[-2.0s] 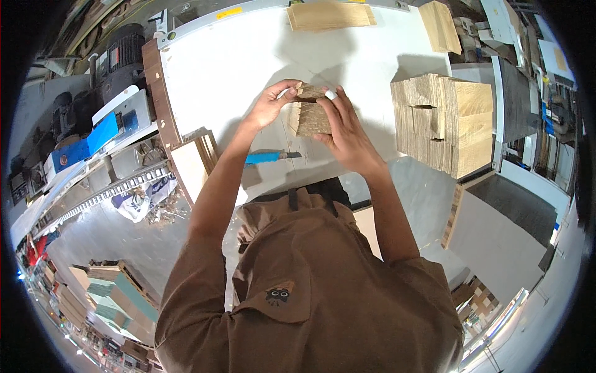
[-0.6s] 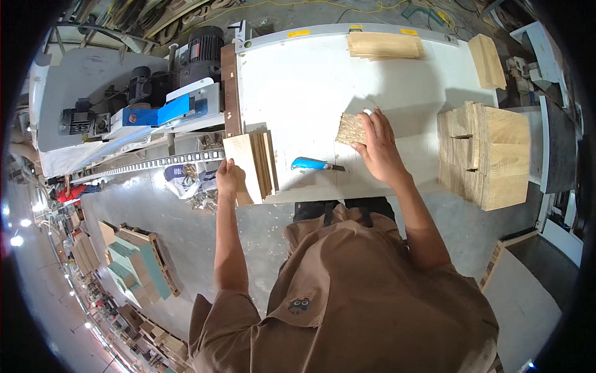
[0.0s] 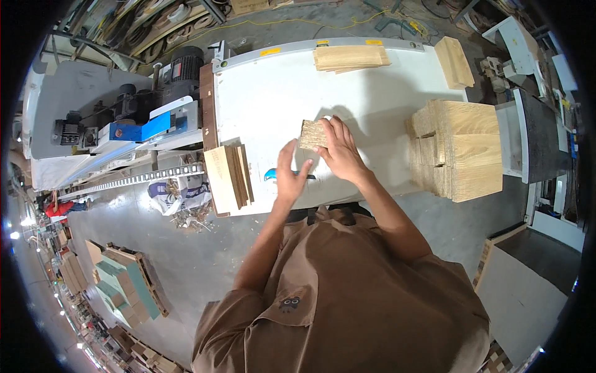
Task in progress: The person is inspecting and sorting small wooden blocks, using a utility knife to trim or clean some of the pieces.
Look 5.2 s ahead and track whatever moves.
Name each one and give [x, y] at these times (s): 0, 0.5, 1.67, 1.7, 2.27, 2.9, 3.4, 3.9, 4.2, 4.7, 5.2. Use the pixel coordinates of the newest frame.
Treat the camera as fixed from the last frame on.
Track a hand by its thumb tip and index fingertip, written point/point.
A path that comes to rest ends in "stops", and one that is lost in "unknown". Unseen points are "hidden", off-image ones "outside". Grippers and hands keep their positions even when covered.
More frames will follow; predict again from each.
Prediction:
blue utility knife: [281, 174] [281, 174] [281, 174] [281, 174] [281, 174] [281, 174] [281, 174] [289, 177] [265, 153] [303, 112] [292, 128]
left hand: [310, 161]/[295, 141] [333, 161]/[304, 143] [279, 160]/[251, 132] [293, 159]/[270, 122] [319, 150]/[313, 130] [317, 152]/[315, 136] [316, 152]/[310, 129] [286, 185]/[285, 170] [256, 148]/[262, 144] [299, 117]/[298, 118] [285, 131]/[281, 120]
right hand: [318, 148]/[323, 121] [322, 146]/[326, 118] [317, 146]/[323, 119] [317, 146]/[323, 119] [324, 152]/[347, 118] [324, 149]/[339, 125] [320, 153]/[332, 101] [319, 149]/[324, 125] [316, 150]/[322, 124] [316, 149]/[319, 127] [314, 146]/[317, 126]

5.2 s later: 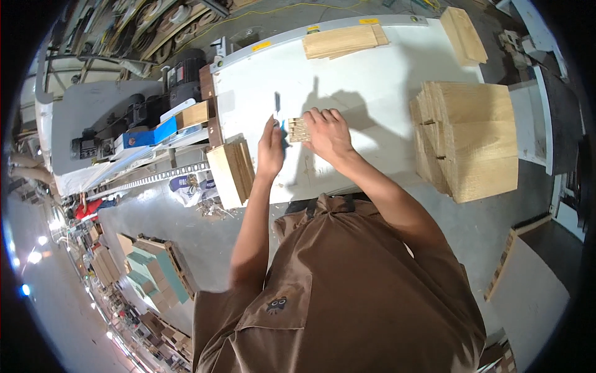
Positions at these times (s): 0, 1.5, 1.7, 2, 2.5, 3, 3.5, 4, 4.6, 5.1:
bundle of short wooden boards: [303, 130] [310, 127] [312, 128] [313, 128] [313, 131] [285, 203] [320, 199] [330, 141] [369, 121] [375, 116]
blue utility knife: [280, 125] [287, 131] [279, 115] [289, 131] [279, 144] stops
left hand: [275, 128]/[274, 116] [288, 142]/[285, 125] [284, 122]/[281, 111] [292, 134]/[289, 126] [299, 157]/[294, 144] [289, 173]/[306, 173] [296, 166]/[307, 177] [322, 123]/[323, 126] [375, 114]/[350, 116] [386, 108]/[360, 105]
right hand: [308, 140]/[308, 120] [313, 141]/[315, 116] [315, 142]/[317, 117] [314, 142]/[318, 116] [316, 145]/[316, 118] [289, 219]/[269, 183] [352, 217]/[356, 169] [393, 225]/[401, 203] [429, 220]/[438, 205] [429, 192]/[431, 182]

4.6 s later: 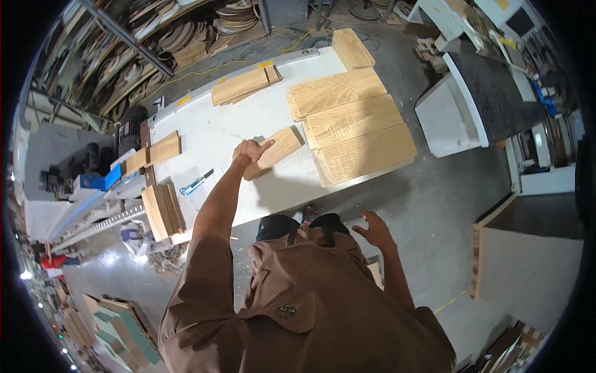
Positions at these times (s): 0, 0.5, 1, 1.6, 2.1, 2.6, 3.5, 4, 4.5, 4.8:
bundle of short wooden boards: [273, 152] [277, 145] [278, 145] [280, 159] [301, 172] [304, 167] [303, 166] [315, 167] [313, 155] [318, 148]
left hand: [274, 143]/[257, 152] [282, 135]/[265, 141] [283, 135]/[267, 142] [279, 151]/[264, 160] [295, 169]/[292, 181] [298, 170]/[292, 172] [303, 164]/[292, 170] [309, 165]/[299, 169] [302, 148]/[300, 149] [315, 144]/[311, 146]
right hand: [353, 228]/[361, 213] [346, 203]/[349, 195] [363, 188]/[351, 178] [340, 203]/[345, 192] [346, 205]/[347, 195] [349, 201]/[347, 193] [368, 192]/[355, 177] [376, 183]/[362, 168] [365, 170]/[364, 163] [369, 163]/[367, 160]

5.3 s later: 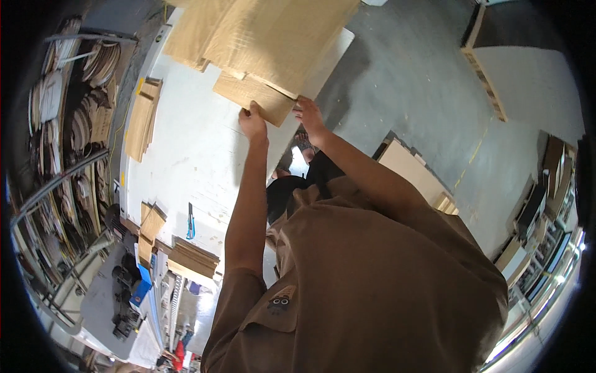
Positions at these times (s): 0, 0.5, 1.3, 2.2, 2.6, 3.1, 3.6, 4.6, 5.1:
bundle of short wooden boards: [253, 96] [246, 95] [231, 104] [213, 98] [209, 97] [214, 95] stops
bundle of narrow wooden slats: [152, 224] [152, 224] [152, 224] [152, 224] [152, 224] [152, 224] [152, 224] [160, 208] [147, 198]
left hand: [249, 101]/[246, 105] [263, 112]/[259, 114] [255, 130]/[252, 132] [201, 113]/[201, 123] [209, 128]/[213, 130] [200, 215]/[184, 216] [167, 237]/[142, 223] [170, 217]/[157, 209] [166, 210]/[144, 211]
right hand: [295, 98]/[290, 96] [292, 110]/[287, 105] [259, 123]/[262, 114] [234, 104]/[243, 91] [250, 122]/[245, 98] [252, 127]/[241, 105] [277, 145]/[271, 129] [269, 181]/[264, 170] [200, 220]/[196, 218]

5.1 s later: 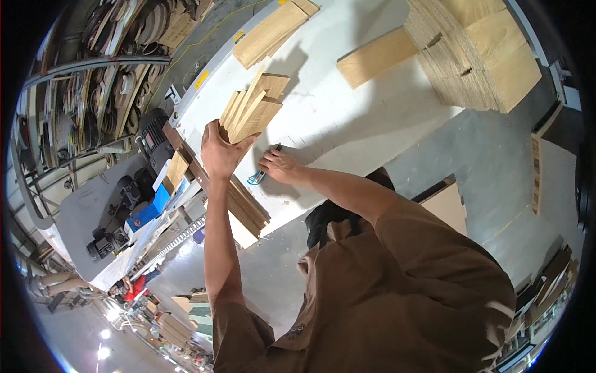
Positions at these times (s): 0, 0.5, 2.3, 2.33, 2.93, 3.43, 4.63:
blue utility knife: [264, 168] [336, 182] [383, 116] [376, 118] [318, 180] [312, 189] [312, 189]
bundle of narrow wooden slats: [250, 109] [290, 112] [299, 150] [295, 152] [292, 164] [288, 171] [296, 165]
pair of narrow wooden slats: [177, 169] [177, 169] [177, 169] [177, 169] [177, 169] [177, 169] [252, 126]
left hand: [257, 137]/[224, 125] [298, 127]/[278, 114] [305, 164]/[283, 158] [298, 164]/[277, 158] [286, 187]/[260, 174] [212, 179]/[188, 173] [254, 132]/[246, 127]
right hand: [269, 170]/[264, 165] [352, 181]/[343, 175] [389, 126]/[383, 114] [383, 127]/[377, 116] [329, 172]/[320, 171] [303, 167]/[278, 158] [297, 163]/[286, 159]

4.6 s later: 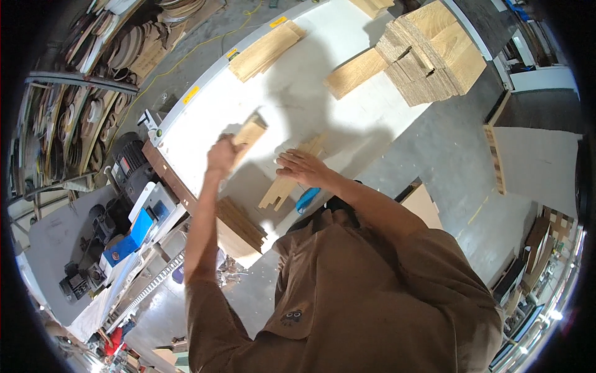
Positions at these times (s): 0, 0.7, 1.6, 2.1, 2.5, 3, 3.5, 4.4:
bundle of narrow wooden slats: [292, 173] [286, 166] [290, 159] stops
pair of narrow wooden slats: [243, 140] [277, 161] [284, 152] [282, 154] [283, 154] stops
narrow wooden slat: hidden [159, 203] [159, 203] [159, 203] [159, 203] [159, 203] [176, 175] [288, 152]
left hand: [247, 145]/[236, 142] [274, 198]/[247, 181] [257, 191]/[250, 180] [257, 193]/[251, 182] [257, 193]/[255, 182] [256, 197]/[230, 192] [182, 192]/[161, 166] [258, 174]/[255, 171]
right hand: [291, 173]/[279, 170] [291, 171]/[269, 158] [326, 119]/[314, 120] [327, 124]/[310, 124] [330, 119]/[317, 119] [315, 139]/[319, 111] [294, 172]/[276, 155] [292, 175]/[272, 149]

